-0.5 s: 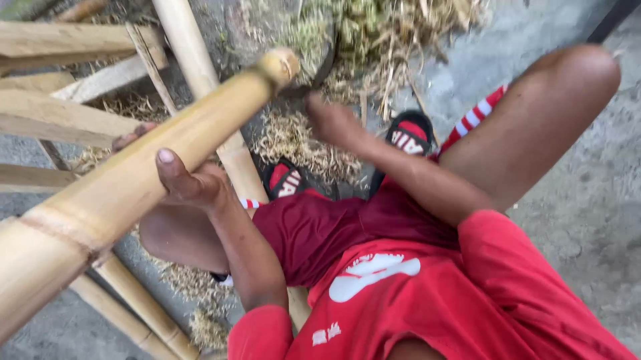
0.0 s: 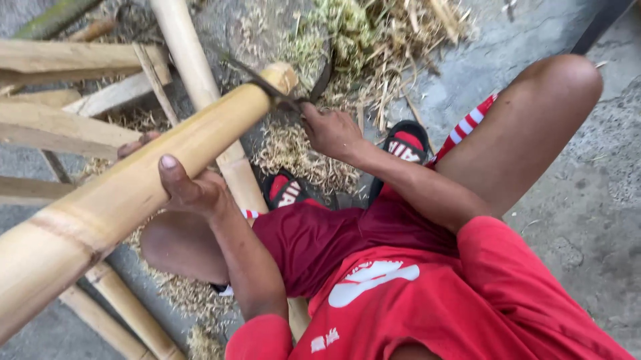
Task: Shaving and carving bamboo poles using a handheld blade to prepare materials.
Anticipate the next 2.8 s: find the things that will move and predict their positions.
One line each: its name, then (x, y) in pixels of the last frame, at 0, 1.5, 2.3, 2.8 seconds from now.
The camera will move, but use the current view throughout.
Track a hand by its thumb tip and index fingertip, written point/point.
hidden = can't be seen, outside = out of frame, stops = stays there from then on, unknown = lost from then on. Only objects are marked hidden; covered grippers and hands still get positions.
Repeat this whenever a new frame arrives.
long dark carving blade: (268, 86) (244, 114) (246, 115) (291, 86)
right hand: (306, 126)/(309, 118) (298, 138)/(298, 123) (306, 126)/(309, 118) (314, 119)/(317, 113)

